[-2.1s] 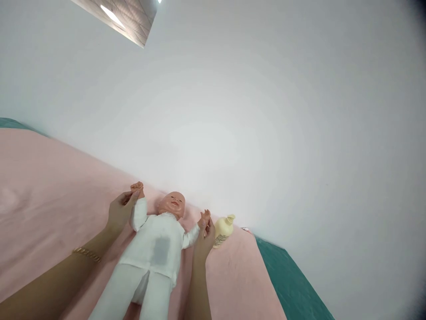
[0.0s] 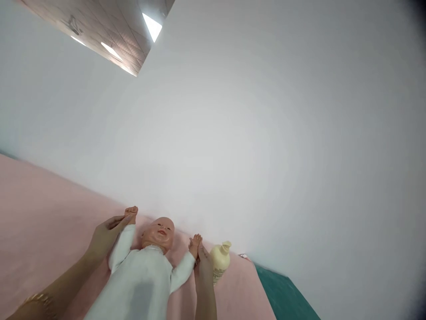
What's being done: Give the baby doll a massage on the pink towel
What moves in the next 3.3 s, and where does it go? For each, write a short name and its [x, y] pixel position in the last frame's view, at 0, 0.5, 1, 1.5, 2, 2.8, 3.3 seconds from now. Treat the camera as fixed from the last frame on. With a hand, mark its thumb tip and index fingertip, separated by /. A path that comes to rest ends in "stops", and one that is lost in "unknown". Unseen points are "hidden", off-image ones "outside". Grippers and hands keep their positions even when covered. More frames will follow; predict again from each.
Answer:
baby doll in white outfit: [140, 292] [136, 299] stops
left hand: [134, 217]/[130, 222] [135, 218]/[131, 228] [106, 232]/[88, 227] [54, 302]/[48, 295] [35, 297]/[38, 282] [37, 288]/[44, 290] [48, 280]/[48, 277]
right hand: [198, 235]/[201, 232] [195, 241]/[197, 238] [198, 266]/[203, 257] [173, 319]/[175, 307] outside outside outside

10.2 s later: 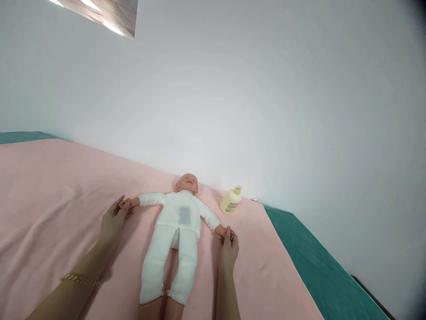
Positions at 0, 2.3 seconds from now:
left hand: [128, 201]/[123, 196] [154, 251]/[140, 232]
right hand: [228, 227]/[224, 227] [199, 219]/[193, 210]

